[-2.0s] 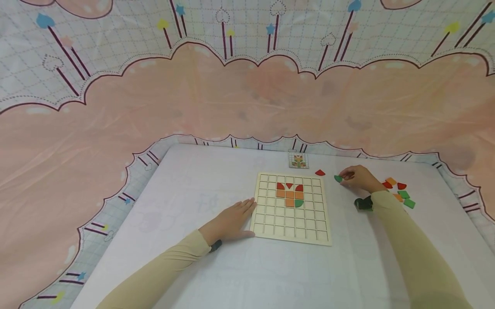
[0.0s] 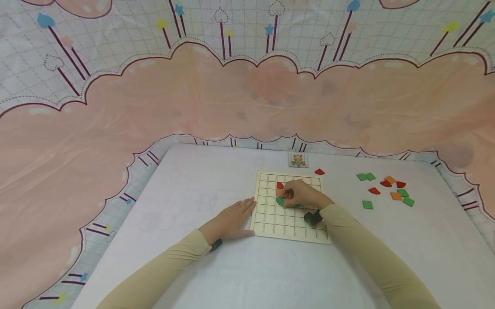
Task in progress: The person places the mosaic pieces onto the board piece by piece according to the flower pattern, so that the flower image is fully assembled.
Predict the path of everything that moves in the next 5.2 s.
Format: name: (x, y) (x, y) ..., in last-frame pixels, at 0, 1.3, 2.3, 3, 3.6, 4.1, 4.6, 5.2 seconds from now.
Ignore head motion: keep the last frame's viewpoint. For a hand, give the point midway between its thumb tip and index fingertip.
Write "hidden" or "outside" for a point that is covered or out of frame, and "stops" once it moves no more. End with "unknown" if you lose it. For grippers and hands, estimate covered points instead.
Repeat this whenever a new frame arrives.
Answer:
green square tile: (367, 204) (367, 204) (367, 204) (368, 204) (368, 203) (345, 200) (306, 204) (292, 209)
right hand: (277, 203) (297, 197) (361, 201) (362, 205) (362, 205) (339, 201) (301, 205) (288, 210)

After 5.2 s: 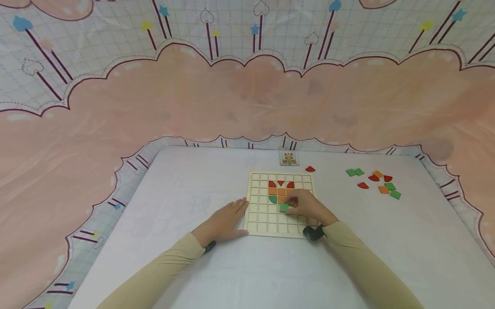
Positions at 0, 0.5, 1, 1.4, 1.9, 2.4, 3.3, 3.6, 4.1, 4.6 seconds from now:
right hand: (280, 209) (279, 209) (280, 209) (290, 201) (339, 185) (362, 180) (356, 185) (356, 186) (356, 187) (355, 191)

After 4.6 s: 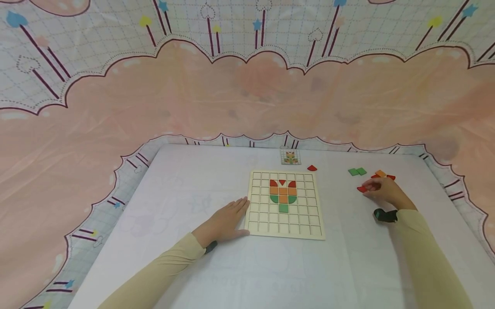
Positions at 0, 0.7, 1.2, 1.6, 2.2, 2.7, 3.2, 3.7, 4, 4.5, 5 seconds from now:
red quarter-circle tile: (362, 189) (361, 193) (361, 194) (357, 193) (319, 196) (297, 205) (293, 207) stops
right hand: (357, 191) (355, 193) (356, 194) (353, 195) (315, 197) (293, 205) (289, 209) (290, 211) (290, 211) (300, 192) (311, 169)

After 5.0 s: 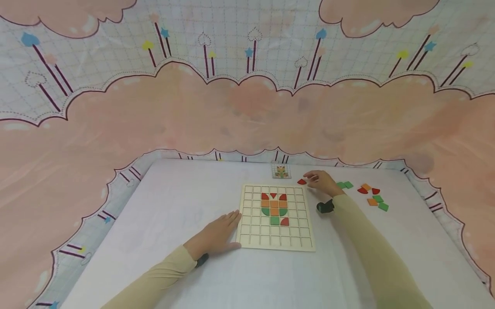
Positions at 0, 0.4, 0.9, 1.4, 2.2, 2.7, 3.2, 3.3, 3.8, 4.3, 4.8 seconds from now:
red quarter-circle tile: (302, 181) (302, 184) (306, 185) (308, 183) (309, 184) (307, 185) (310, 183) (309, 183) (311, 184) stops

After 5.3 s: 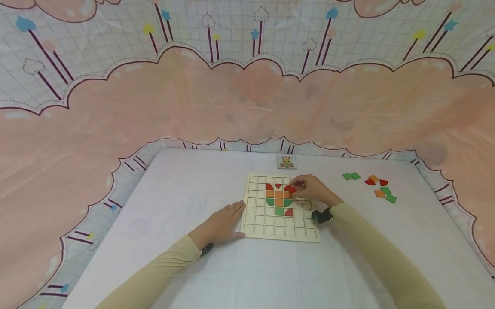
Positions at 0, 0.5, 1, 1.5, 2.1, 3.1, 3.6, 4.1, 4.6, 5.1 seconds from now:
red quarter-circle tile: (291, 189) (273, 204) (270, 210) stops
right hand: (286, 191) (266, 206) (265, 211) (269, 213) (270, 211) (343, 173) (348, 169) (347, 174) (349, 180) (352, 184)

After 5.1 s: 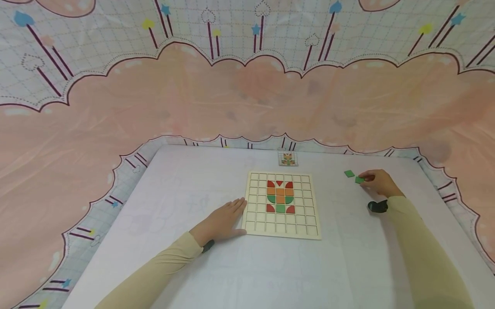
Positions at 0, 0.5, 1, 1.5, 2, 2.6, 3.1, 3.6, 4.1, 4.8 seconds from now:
green square tile: (360, 180) (355, 181) (326, 188) (303, 206) (300, 210) stops
green square tile: (349, 173) (349, 173) (349, 173) (349, 173) (349, 173) (349, 173) (349, 173) (349, 175) (348, 175) (338, 180)
right hand: (354, 182) (349, 184) (321, 190) (298, 207) (295, 211) (329, 182) (345, 172) (343, 175) (343, 177) (333, 181)

